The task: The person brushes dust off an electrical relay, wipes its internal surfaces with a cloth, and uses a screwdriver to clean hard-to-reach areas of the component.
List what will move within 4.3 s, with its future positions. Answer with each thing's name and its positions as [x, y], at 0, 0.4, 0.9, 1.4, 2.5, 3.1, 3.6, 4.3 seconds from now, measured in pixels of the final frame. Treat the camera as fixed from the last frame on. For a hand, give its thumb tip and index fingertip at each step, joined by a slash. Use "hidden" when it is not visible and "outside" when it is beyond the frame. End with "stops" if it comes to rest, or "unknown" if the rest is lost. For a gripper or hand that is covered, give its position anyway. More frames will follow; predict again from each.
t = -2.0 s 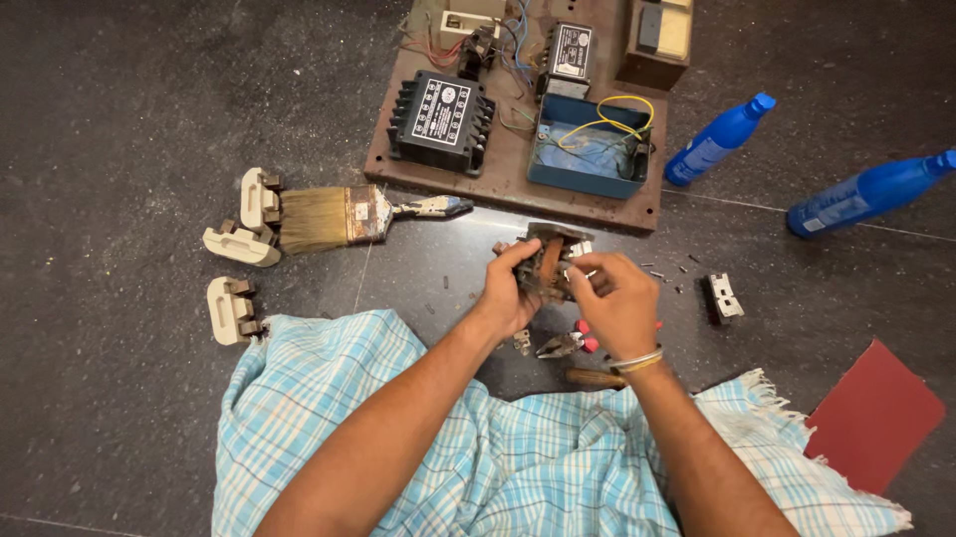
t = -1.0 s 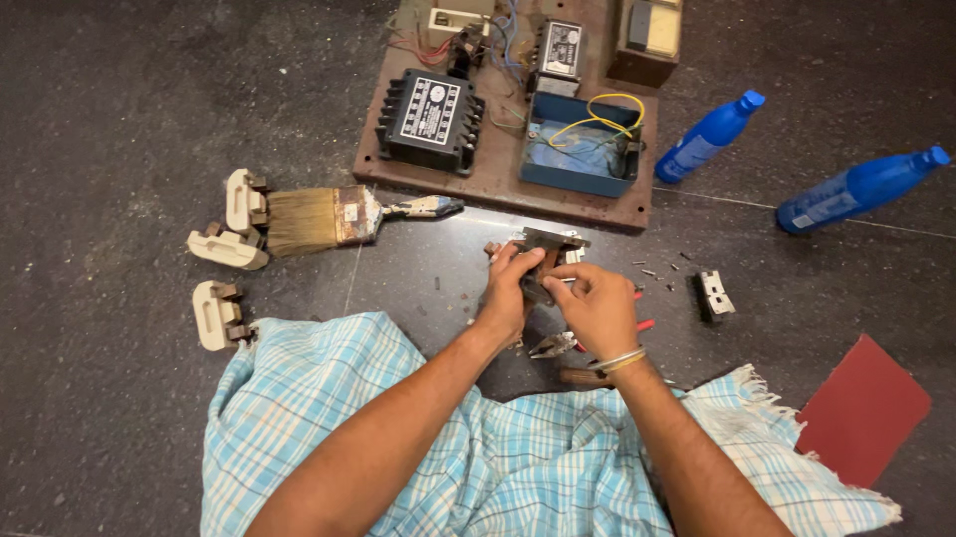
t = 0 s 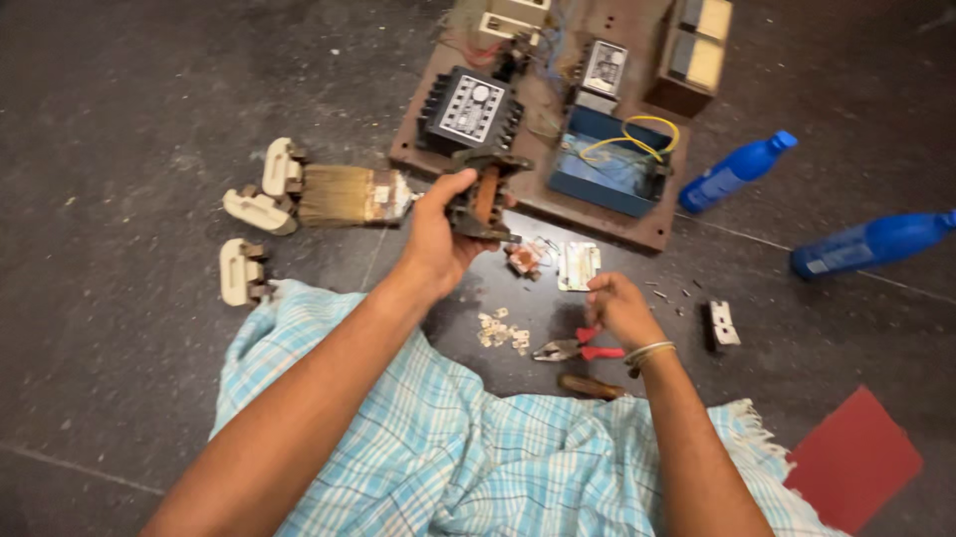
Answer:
black relay housing: [484, 195] [377, 182] [381, 174] [475, 234] [531, 269] [552, 263] [584, 279] [561, 261]
brown contact bar with metal contacts: [487, 194] [371, 175] [379, 171] [475, 233] [532, 270] hidden hidden hidden
left hand: [463, 175]/[493, 177] [341, 160]/[373, 159] [352, 158]/[383, 156] [451, 205]/[497, 214] [513, 242]/[545, 257] [558, 277]/[534, 234] [582, 316]/[578, 243] [565, 287]/[544, 224]
right hand: [596, 303]/[592, 290] [482, 307]/[483, 291] [420, 268]/[427, 255] [559, 300]/[557, 293] [582, 273]/[579, 252] [598, 265]/[554, 253] [620, 276]/[577, 258] [572, 283]/[562, 248]

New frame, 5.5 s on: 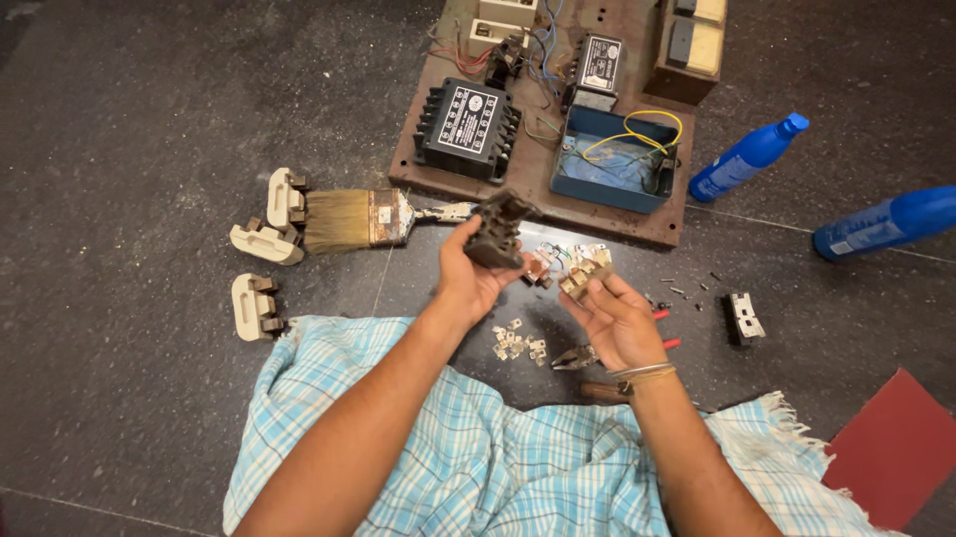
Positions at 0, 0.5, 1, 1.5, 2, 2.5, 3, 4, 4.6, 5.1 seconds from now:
black relay housing: [499, 230] [486, 225] [496, 225] [474, 212] [413, 183] [425, 191] [409, 185] [464, 206] [454, 206] [466, 213]
wide paintbrush: [384, 218] [384, 218] [384, 218] [384, 218] [388, 222] [490, 267] [539, 248] [615, 287] [585, 251] [563, 267]
brown contact bar with metal contacts: [584, 274] [590, 280] [567, 320] [543, 330] stops
left hand: [471, 221]/[504, 232] [453, 213]/[502, 211] [462, 215]/[508, 212] [444, 205]/[486, 201] [369, 182]/[416, 154] [384, 189]/[437, 160] [370, 195]/[412, 157] [436, 214]/[458, 177] [417, 212]/[444, 179] [439, 216]/[455, 189]
right hand: [598, 283]/[582, 272] [598, 291]/[594, 278] [577, 325]/[578, 321] [569, 284]/[573, 269] [441, 223]/[442, 211] [533, 252]/[520, 278] [623, 319]/[589, 308] [632, 296]/[675, 236] [559, 262]/[544, 211] [530, 282]/[565, 212]

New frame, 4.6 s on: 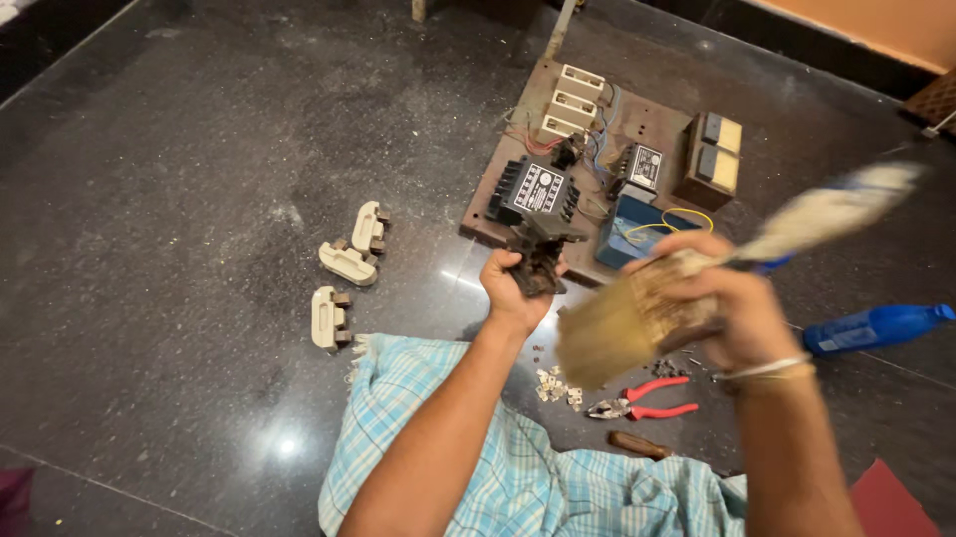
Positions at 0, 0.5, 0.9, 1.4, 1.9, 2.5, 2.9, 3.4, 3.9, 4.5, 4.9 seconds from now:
wide paintbrush: [687, 294] [695, 295] [658, 283] [638, 281] [634, 310] [688, 281] [675, 279] [619, 304] [603, 305] [659, 290] [628, 294]
left hand: [512, 255]/[538, 233] [521, 263]/[536, 243] [521, 264]/[541, 248] [517, 261]/[553, 238] [519, 252]/[544, 227] [527, 256]/[557, 232] [522, 254]/[549, 233] [518, 253]/[552, 236] [534, 259]/[554, 243] [537, 260]/[553, 250] [544, 258]/[544, 237]
right hand: [664, 300]/[650, 263] [656, 307]/[697, 258] [644, 287]/[663, 234] [630, 295]/[654, 241] [636, 316]/[636, 252] [677, 304]/[660, 237] [659, 301]/[650, 235] [610, 310]/[642, 254] [613, 314]/[624, 259] [660, 308]/[696, 253] [638, 313]/[663, 253]

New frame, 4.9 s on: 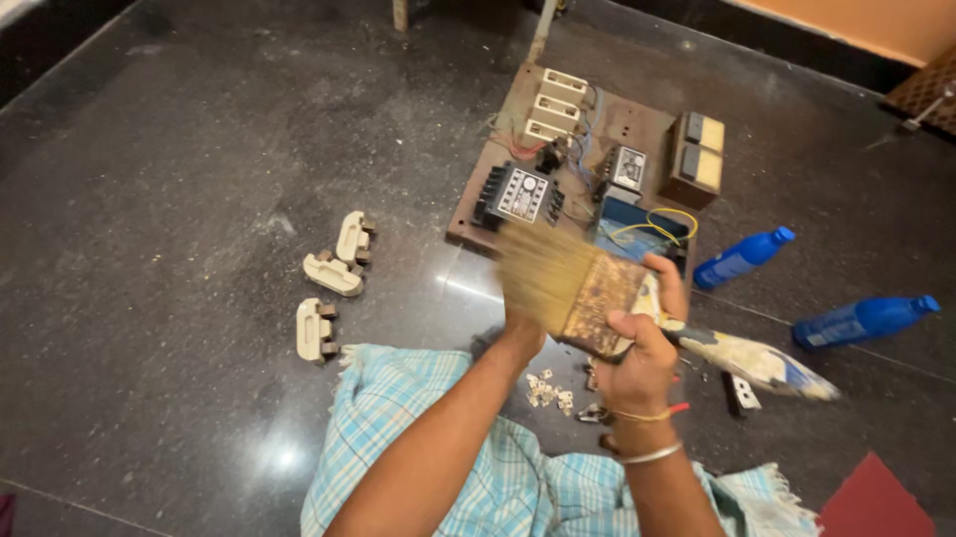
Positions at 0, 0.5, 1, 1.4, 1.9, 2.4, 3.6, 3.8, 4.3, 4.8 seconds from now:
black relay housing: hidden [575, 274] [583, 303] [593, 290] [581, 285] [594, 279] [593, 283] [586, 285] [614, 285] [637, 315]
wide paintbrush: [612, 306] [765, 320] [683, 312] [691, 323] [682, 333] [732, 342] [761, 328] [682, 344] [756, 344] [858, 262]
left hand: [533, 270]/[533, 249] [587, 297]/[544, 221] [596, 326]/[587, 262] [611, 323]/[584, 246] [586, 311]/[573, 233] [589, 312]/[580, 237] [592, 318]/[566, 240] [583, 317]/[572, 245] [586, 316]/[620, 285] [628, 353]/[667, 350]
right hand: [624, 324]/[647, 264] [777, 347]/[822, 298] [674, 325]/[688, 268] [677, 339]/[702, 288] [675, 342]/[702, 291] [711, 348]/[738, 299] [749, 346]/[808, 299] [669, 357]/[677, 304] [752, 344]/[789, 297] [853, 282]/[887, 212]

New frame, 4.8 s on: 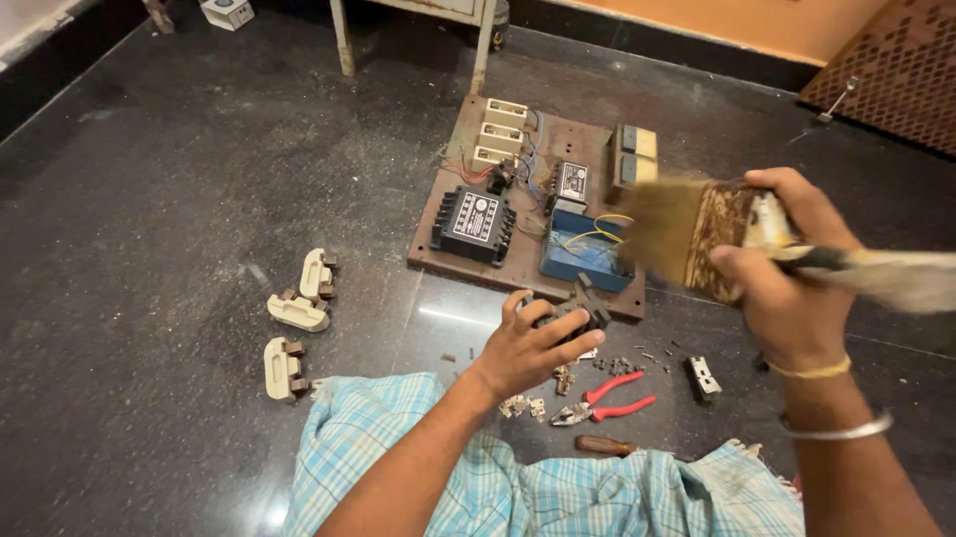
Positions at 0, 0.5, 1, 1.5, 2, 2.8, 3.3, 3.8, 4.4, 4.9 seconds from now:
black relay housing: [572, 312] [592, 325] [581, 345] [559, 332] [568, 349] [545, 324] [541, 312] [539, 322] [526, 304] [524, 311]
wide paintbrush: [732, 239] [669, 303] [617, 294] [620, 290] [634, 263] [620, 295] [679, 290] [683, 321] [705, 294] [718, 321]
left hand: [571, 348]/[600, 340] [576, 355]/[614, 351] [594, 391]/[568, 299] [562, 337]/[540, 296] [557, 363]/[541, 286] [562, 360]/[512, 261] [559, 337]/[516, 263] [552, 340]/[541, 294] [537, 321]/[519, 263] [532, 335]/[531, 282]
right hand: [731, 256]/[747, 193] [676, 305]/[659, 275] [606, 307]/[608, 294] [631, 298]/[646, 283] [651, 265]/[647, 236] [614, 314]/[641, 283] [659, 286]/[706, 273] [663, 328]/[720, 316] [720, 289]/[765, 289] [752, 306]/[772, 300]

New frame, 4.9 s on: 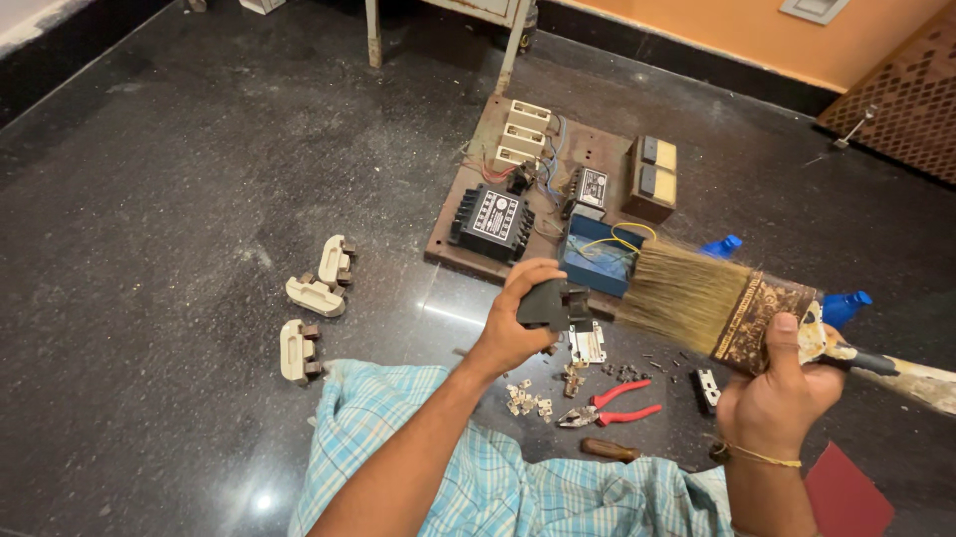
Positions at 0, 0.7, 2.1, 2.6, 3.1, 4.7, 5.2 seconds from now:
black relay housing: [551, 306] [540, 304] [545, 315] [510, 289] [492, 295] outside hidden
wide paintbrush: [762, 324] [679, 313] [666, 255] [437, 302] stops
left hand: [557, 330]/[561, 278] [555, 330]/[556, 276] [531, 333]/[536, 274] [485, 292]/[508, 251] [476, 272]/[498, 251] outside outside
right hand: [784, 318]/[804, 314] [683, 298]/[716, 288] [651, 273]/[674, 252] [443, 346]/[460, 299] [563, 429]/[559, 411] [477, 517]/[473, 495] unknown

